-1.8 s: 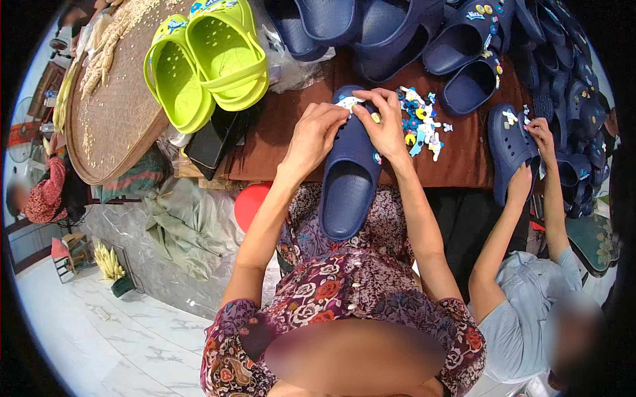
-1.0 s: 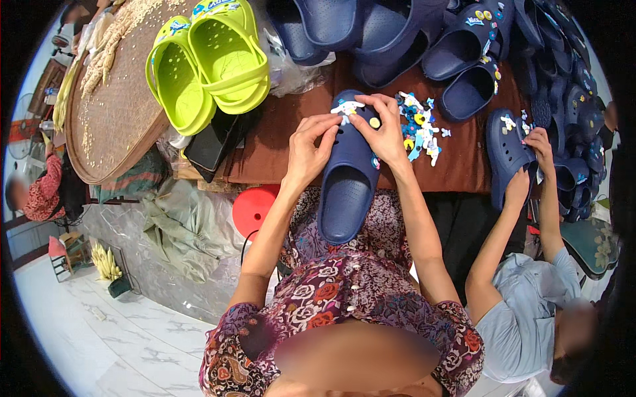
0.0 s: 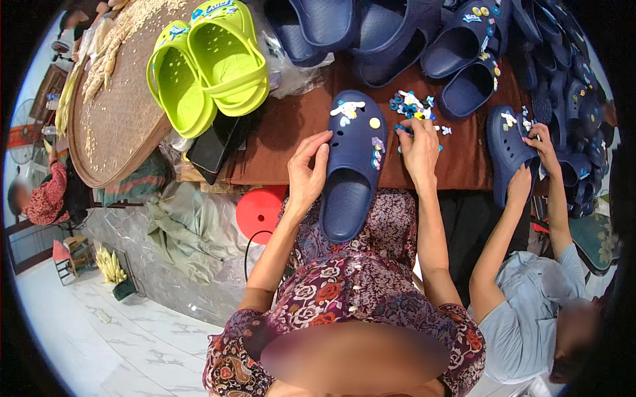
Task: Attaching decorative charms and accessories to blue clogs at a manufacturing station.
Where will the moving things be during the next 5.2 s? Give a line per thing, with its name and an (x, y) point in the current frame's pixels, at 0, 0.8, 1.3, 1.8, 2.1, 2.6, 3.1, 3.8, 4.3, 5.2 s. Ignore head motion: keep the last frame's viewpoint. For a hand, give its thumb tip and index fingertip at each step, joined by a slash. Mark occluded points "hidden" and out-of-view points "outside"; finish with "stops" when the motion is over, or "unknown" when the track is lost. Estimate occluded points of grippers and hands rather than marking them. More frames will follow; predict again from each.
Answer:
blue flower charm: (401, 128) (341, 130) (344, 131) (341, 133) stops
small pink and teal charm: hidden hidden hidden hidden hidden hidden hidden (402, 149) (368, 139) (335, 142)
left hand: (325, 145)/(329, 134) (335, 136)/(337, 125) (335, 136)/(339, 127) (339, 129)/(333, 114) (337, 127)/(330, 111) (335, 135)/(334, 129) (333, 137)/(333, 128) (315, 135)/(320, 129) (322, 140)/(326, 133) (329, 146)/(329, 139)
right hand: (401, 131)/(405, 124) (345, 131)/(347, 123) (353, 133)/(353, 125) (358, 138)/(358, 130) (363, 139)/(363, 132) (372, 145)/(373, 137) (382, 147)/(381, 140) (399, 154)/(405, 144) (368, 146)/(375, 140) (343, 143)/(342, 137)

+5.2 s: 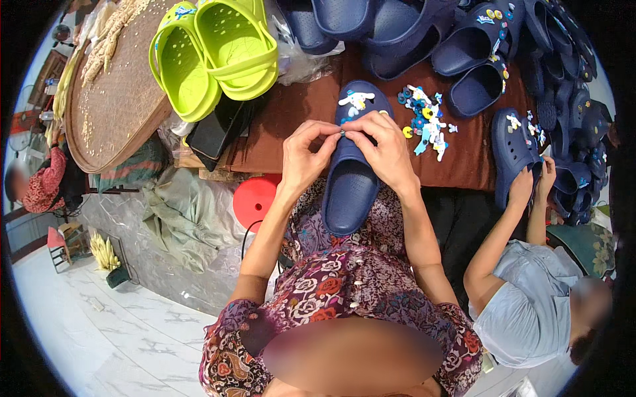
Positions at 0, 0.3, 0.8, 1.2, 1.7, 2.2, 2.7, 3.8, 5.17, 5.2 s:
navy blue clog: (355, 159) (355, 160) (356, 159) (355, 160) (355, 159) (356, 158) (358, 158) (355, 159) (362, 136) (364, 132)
blue flower charm: (347, 124) (347, 124) (347, 124) (347, 124) (347, 124) (347, 124) (347, 124) (347, 124) (337, 104) (338, 97)
small pink and teal charm: (342, 132) (344, 134) (344, 132) (344, 133) (347, 133) (341, 135) (341, 135) (341, 135) (331, 118) (331, 112)
left hand: (335, 136)/(336, 129) (335, 141)/(336, 132) (335, 140)/(337, 131) (335, 141)/(341, 131) (324, 147)/(343, 131) (325, 146)/(329, 131) (330, 153)/(328, 137) (266, 131)/(266, 125) (328, 156)/(323, 118) (329, 151)/(323, 111)
right hand: (350, 134)/(350, 127) (350, 135)/(349, 128) (365, 144)/(362, 136) (365, 146)/(362, 138) (366, 144)/(362, 137) (366, 131)/(367, 120) (398, 119)/(400, 121) (375, 159)/(381, 150) (388, 183)/(396, 155) (386, 192)/(393, 159)

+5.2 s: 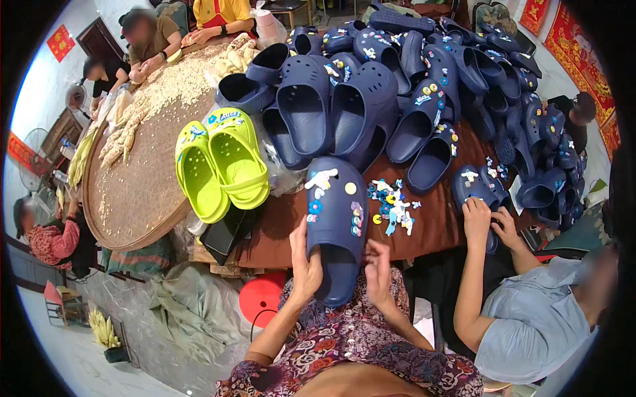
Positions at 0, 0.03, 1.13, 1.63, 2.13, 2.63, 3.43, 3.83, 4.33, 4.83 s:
navy blue clog: (336, 228) (337, 225) (417, 159) (415, 165) (376, 117) (368, 103) (366, 127) stops
navy blue clog: (361, 107) (361, 107) (363, 101) (364, 78) (318, 137) (331, 228) (346, 243) stops
blue flower charm: (315, 207) (315, 202) (411, 119) (404, 125) hidden hidden hidden hidden hidden hidden
small pink and teal charm: (312, 218) (312, 214) (410, 130) (401, 135) hidden hidden hidden hidden hidden hidden
left hand: (315, 249)/(307, 219) (314, 244)/(306, 214) (340, 140)/(343, 147) (340, 111)/(352, 114) (281, 217)/(295, 210) (298, 293)/(301, 282) (336, 301)/(328, 288) (328, 253)/(319, 227) (331, 253)/(330, 232) (332, 252)/(331, 235)
right hand: (365, 262)/(371, 239) (364, 268)/(369, 243) (415, 228)/(413, 209) (416, 225)/(413, 209) (391, 127)/(396, 123) (378, 130)/(390, 122) (359, 240)/(363, 225) (352, 250)/(356, 227) (373, 235)/(370, 226) (380, 222)/(383, 211)

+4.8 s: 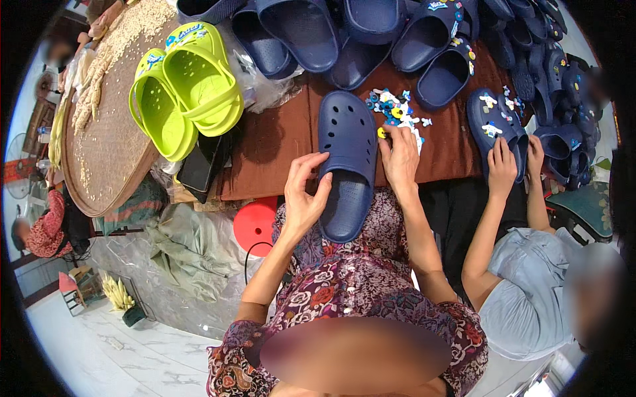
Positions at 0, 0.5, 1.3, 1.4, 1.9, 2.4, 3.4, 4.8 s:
round yellow charm: (382, 132) (378, 135) (362, 119) stops
left hand: (327, 175)/(325, 155) (332, 173)/(325, 152) (332, 139)/(332, 125) (333, 131)/(334, 118) (356, 122)/(355, 114) (354, 119)/(353, 112) (357, 120)/(357, 110) (342, 113)/(349, 107)
right hand: (383, 139)/(386, 127) (382, 137)/(380, 131) (368, 117)/(363, 111) (367, 116)/(362, 110) (366, 118)/(365, 114) (363, 117)/(361, 115) (365, 117)/(362, 115) (360, 117)/(365, 108)

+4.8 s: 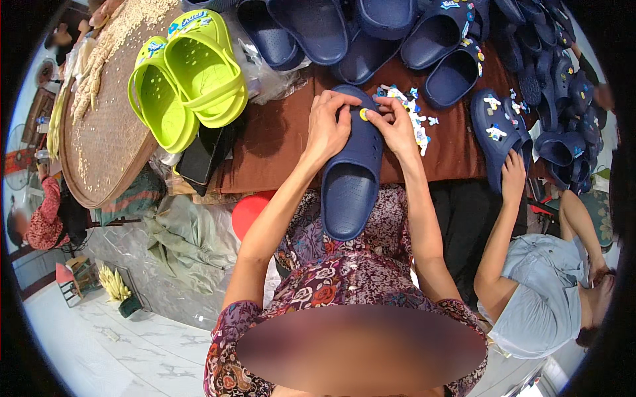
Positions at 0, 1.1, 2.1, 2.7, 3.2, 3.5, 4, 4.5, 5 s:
white cartoon dog charm: hidden hidden (390, 94) (389, 119) (377, 148) stops
left hand: (348, 108)/(355, 102) (335, 158)/(334, 142) (333, 168)/(329, 148) (334, 166)/(329, 147) (341, 165)/(337, 144) stops
right hand: (366, 112)/(371, 103) (369, 121)/(373, 110) (388, 97)/(397, 90) (393, 126)/(396, 115) (379, 150)/(378, 139) stops

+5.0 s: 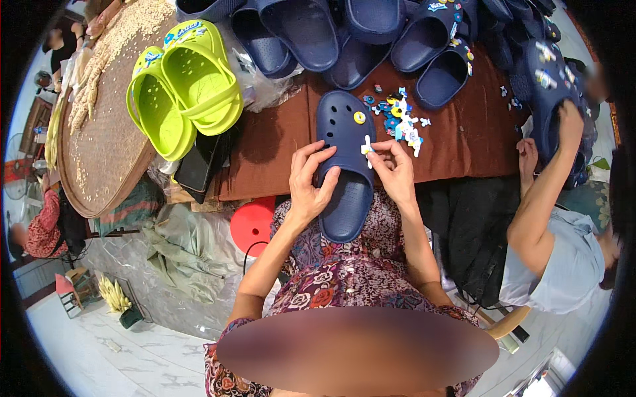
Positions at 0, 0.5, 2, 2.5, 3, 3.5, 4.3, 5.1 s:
blue flower charm: hidden (389, 115) (351, 107) (349, 108) (347, 109) (347, 111) (347, 111) hidden
small dark multicolored charm: hidden hidden hidden hidden hidden hidden (368, 103) (332, 108)
left hand: (337, 168)/(332, 150) (325, 168)/(323, 151) (346, 106)/(336, 89) (333, 100)/(326, 87) (330, 100)/(326, 89) (329, 102)/(324, 90) (309, 114)/(311, 104) (320, 109)/(322, 100)
right hand: (369, 154)/(370, 146) (386, 119)/(388, 111) (356, 107)/(355, 102) (350, 107)/(353, 93) (346, 108)/(349, 96) (356, 108)/(357, 96) (373, 101)/(376, 94) (339, 116)/(339, 108)

